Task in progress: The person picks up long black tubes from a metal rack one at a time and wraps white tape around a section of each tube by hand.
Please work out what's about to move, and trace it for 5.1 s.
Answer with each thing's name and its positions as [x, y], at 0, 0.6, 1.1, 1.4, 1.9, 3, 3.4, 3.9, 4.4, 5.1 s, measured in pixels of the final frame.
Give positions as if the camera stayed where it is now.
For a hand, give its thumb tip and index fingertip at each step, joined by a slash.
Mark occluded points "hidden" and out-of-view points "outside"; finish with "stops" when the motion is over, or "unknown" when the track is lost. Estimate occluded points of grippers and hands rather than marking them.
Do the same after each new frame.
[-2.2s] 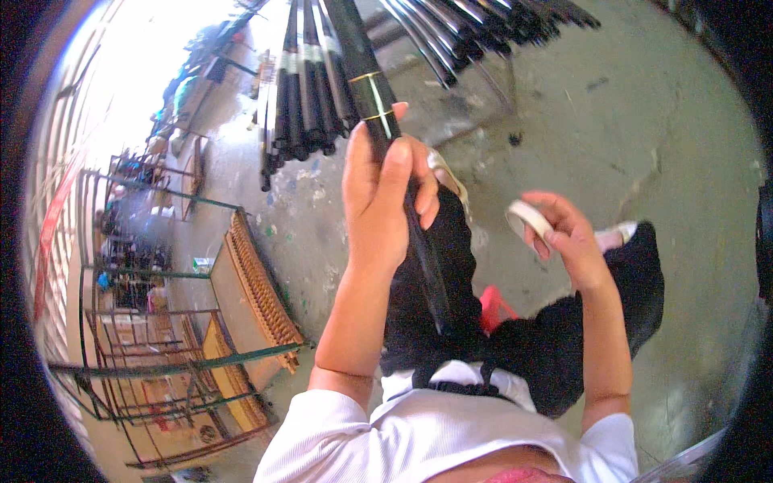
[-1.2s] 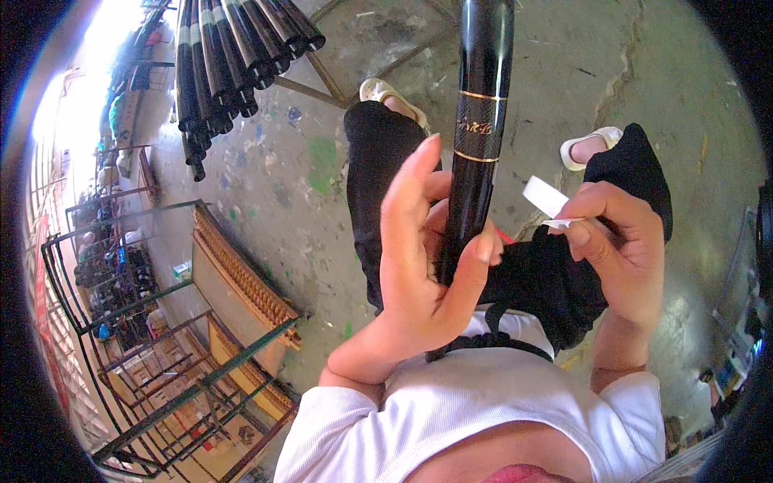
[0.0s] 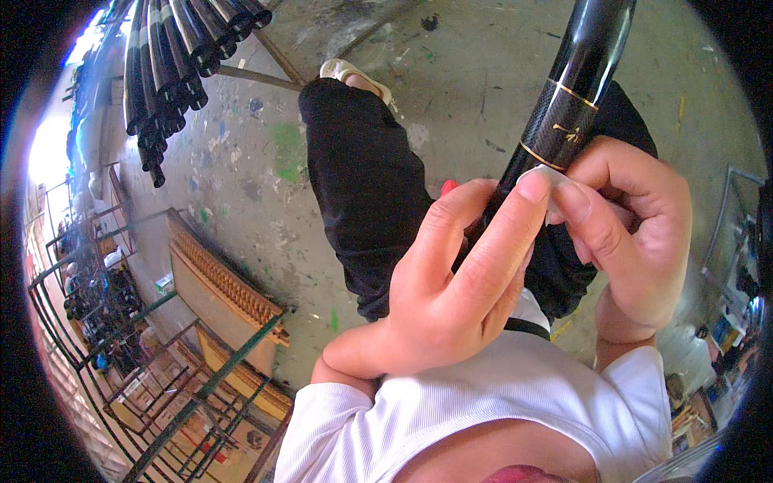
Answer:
long black tube with gold bands: [553, 135] [562, 140] [539, 129] [542, 130] [545, 133] [540, 142] [459, 141] [472, 142] [454, 143] [451, 146]
roll of white tape: [594, 211] [599, 214] [588, 201] [587, 201] [586, 202] [590, 201] [592, 205] [591, 197] [575, 192] [582, 217]
left hand: [507, 237]/[517, 180] [510, 239]/[519, 179] [506, 230]/[494, 164] [507, 229]/[518, 173] [516, 217]/[530, 173] [507, 236]/[484, 168] [485, 227]/[439, 179] [448, 239]/[449, 178] [434, 235]/[444, 176] [465, 234]/[427, 187]
right hand: [561, 187]/[566, 211] [573, 192]/[579, 218] [549, 188]/[561, 210] [552, 180]/[560, 202] [557, 176]/[560, 199] [548, 191]/[561, 197] [586, 199]/[596, 206] [573, 194]/[591, 203] [546, 191]/[575, 198] [553, 207]/[580, 223]

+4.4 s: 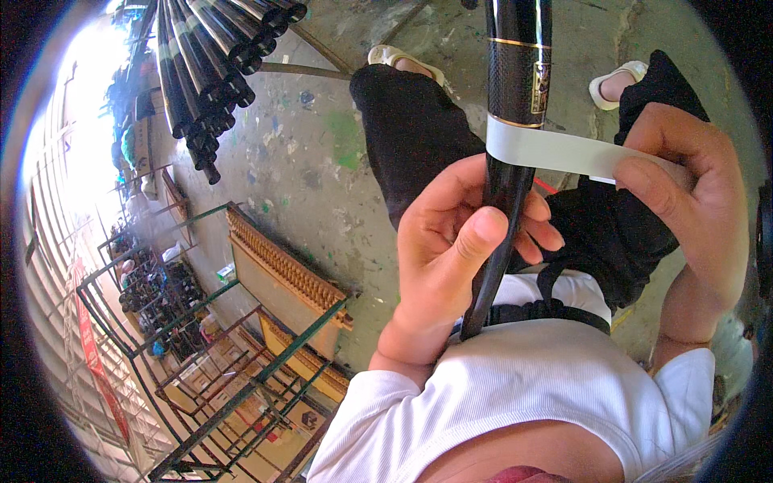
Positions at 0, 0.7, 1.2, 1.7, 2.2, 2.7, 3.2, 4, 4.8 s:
long black tube with gold bands: [516, 123] [512, 126] [519, 135] [533, 136] [567, 130] [553, 114] [547, 112] [547, 98] [572, 90]
roll of white tape: [643, 175] [651, 203] [623, 178] [599, 173] [532, 146] [515, 144] [507, 152] [518, 154] [528, 141]
left hand: [501, 223]/[508, 158] [532, 220]/[491, 170] [517, 241]/[511, 165] [515, 228]/[501, 164] [535, 240]/[505, 156] [543, 250]/[491, 185] [540, 246]/[504, 173] [556, 246]/[488, 174] [546, 263]/[514, 201]
right hand: [614, 174]/[641, 181] [623, 192]/[647, 208] [595, 174]/[616, 186] [573, 165]/[577, 167] [567, 158]/[544, 131] [563, 153]/[536, 125] [553, 156]/[541, 145] [553, 179]/[535, 137] [565, 181]/[541, 140]

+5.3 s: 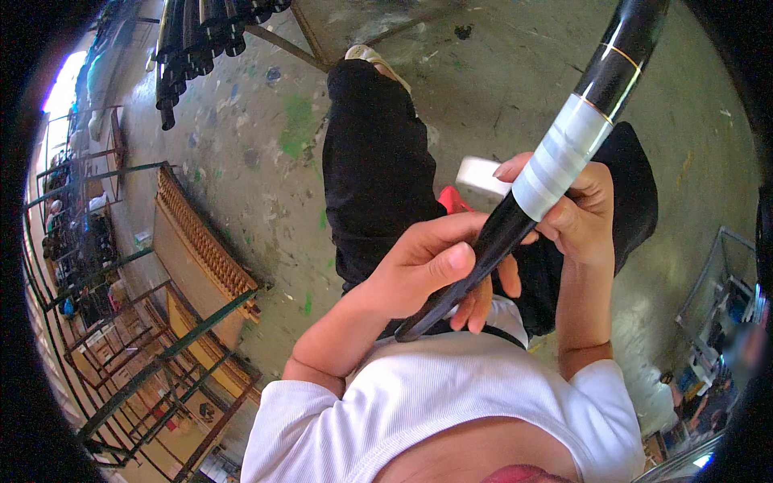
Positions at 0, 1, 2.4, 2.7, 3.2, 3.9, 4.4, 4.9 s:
long black tube with gold bands: [568, 145] [557, 119] [557, 134] [542, 127] [570, 111] hidden outside outside
roll of white tape: [488, 176] [511, 149] [515, 179] [552, 193] [484, 140] [503, 113] stops
left hand: [468, 249]/[507, 230] [503, 253]/[476, 196] [485, 259]/[504, 219] [491, 258]/[479, 185] [490, 261]/[497, 185] outside outside outside
right hand: [540, 195]/[508, 154] [531, 186]/[520, 150] [533, 220]/[491, 166] [537, 173]/[531, 174] [529, 185]/[486, 150] [493, 89]/[489, 97] [490, 95]/[487, 99] [486, 102]/[485, 103]

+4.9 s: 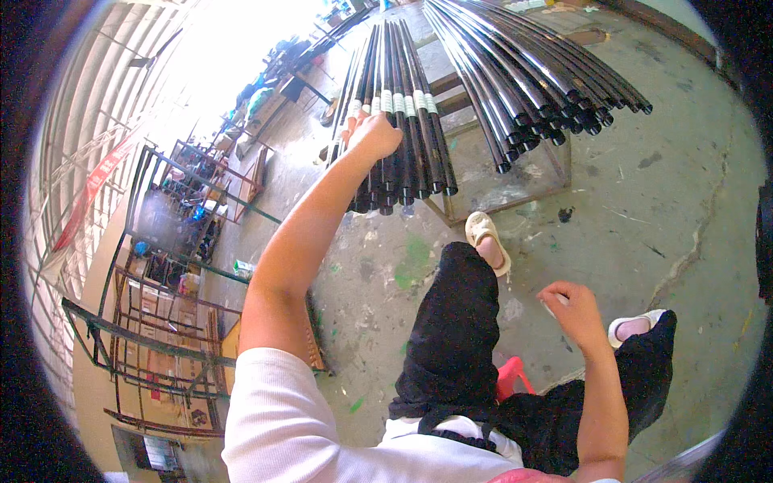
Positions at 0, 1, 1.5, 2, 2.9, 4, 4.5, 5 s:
long black tube with gold bands: hidden [485, 53] [478, 54] [461, 54] [499, 257] [508, 323] [505, 330] [513, 333]
roll of white tape: [554, 305] [555, 303] [555, 304] [557, 305] [545, 342] [531, 376] [536, 377] [542, 379]
left hand: [395, 133]/[377, 118] [505, 86]/[494, 85] [498, 85]/[492, 85] [482, 70]/[457, 66] [513, 373]/[515, 298] [501, 389]/[490, 341] [503, 388]/[502, 346] [505, 393]/[501, 348]
right hand: [546, 296]/[547, 296] [544, 299]/[543, 296] [544, 299]/[544, 296] [546, 300]/[546, 297] [553, 372]/[568, 315] [517, 365]/[529, 379] [520, 361]/[528, 382] [525, 367]/[534, 387]

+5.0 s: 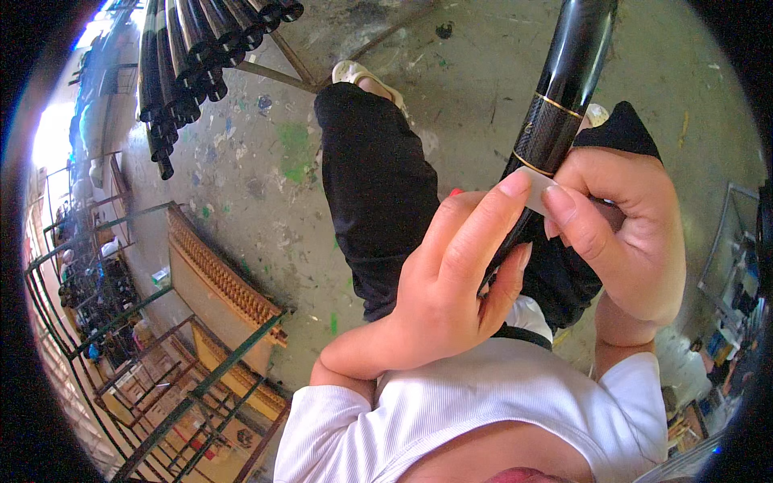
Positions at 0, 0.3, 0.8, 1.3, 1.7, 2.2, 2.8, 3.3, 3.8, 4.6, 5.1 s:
long black tube with gold bands: [543, 142] [546, 135] [539, 147] [497, 155] [500, 154] [494, 161] [494, 161] [546, 181] [512, 163] [507, 155] [422, 130]
roll of white tape: [586, 213] [589, 208] [588, 203] [634, 215] [638, 220] [613, 207] [569, 196] [494, 187] [482, 176] [488, 183] [558, 189]
left hand: [516, 250]/[499, 184] [520, 244]/[510, 180] [514, 245]/[483, 174] [498, 246]/[477, 208] [490, 244]/[471, 207] [488, 255]/[470, 202] [479, 261]/[459, 200] [481, 271]/[489, 228] [510, 271]/[461, 201] [492, 260]/[480, 209] [481, 223]/[430, 184]
right hand: [553, 202]/[572, 228] [557, 199]/[577, 226] [557, 196]/[571, 212] [610, 205]/[628, 218] [605, 207]/[628, 222] [576, 197]/[600, 214] [539, 196]/[569, 206] [531, 208]/[513, 173] [533, 207]/[508, 159] [529, 195]/[508, 180] [537, 202]/[559, 195]

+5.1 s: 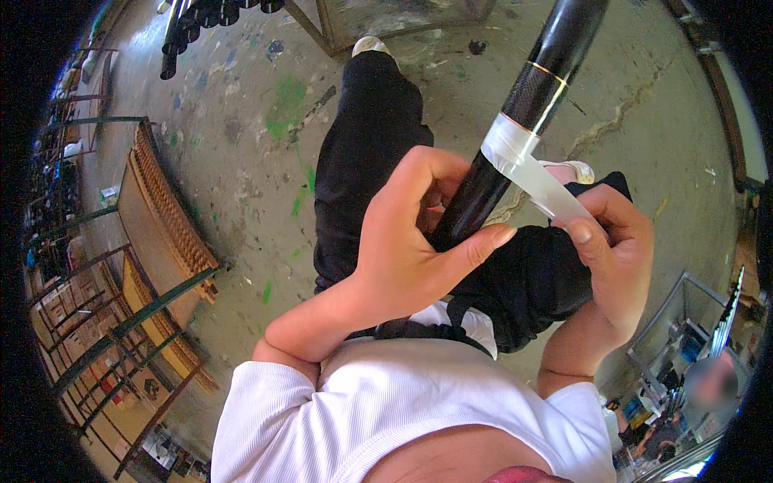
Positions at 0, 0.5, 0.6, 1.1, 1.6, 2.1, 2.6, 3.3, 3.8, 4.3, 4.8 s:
long black tube with gold bands: [517, 130] [552, 176] [575, 203] [577, 206] [566, 184] [575, 179] [584, 192] [596, 188] [588, 168] [584, 165] [569, 155]
roll of white tape: [580, 225] [572, 219] [524, 197] [510, 204] [510, 189] [523, 188] [523, 192] [541, 182] [545, 179] [557, 180] [559, 195]
left hand: [498, 233]/[467, 180] [494, 274]/[480, 210] [491, 271]/[505, 230] [500, 289]/[506, 241] [518, 296]/[506, 236] [512, 294]/[498, 227] [496, 281]/[516, 240] [501, 279]/[508, 238] [503, 265]/[511, 232] [512, 275]/[494, 205] [519, 263]/[500, 193]
right hand: [566, 230]/[573, 230] [560, 221]/[557, 211] [546, 216]/[535, 196] [546, 255]/[537, 194] [536, 241]/[531, 189] [539, 233]/[542, 189] [558, 226]/[545, 193] [564, 225]/[555, 183] [562, 214]/[558, 170] [559, 211]/[548, 181] [552, 219]/[545, 183]

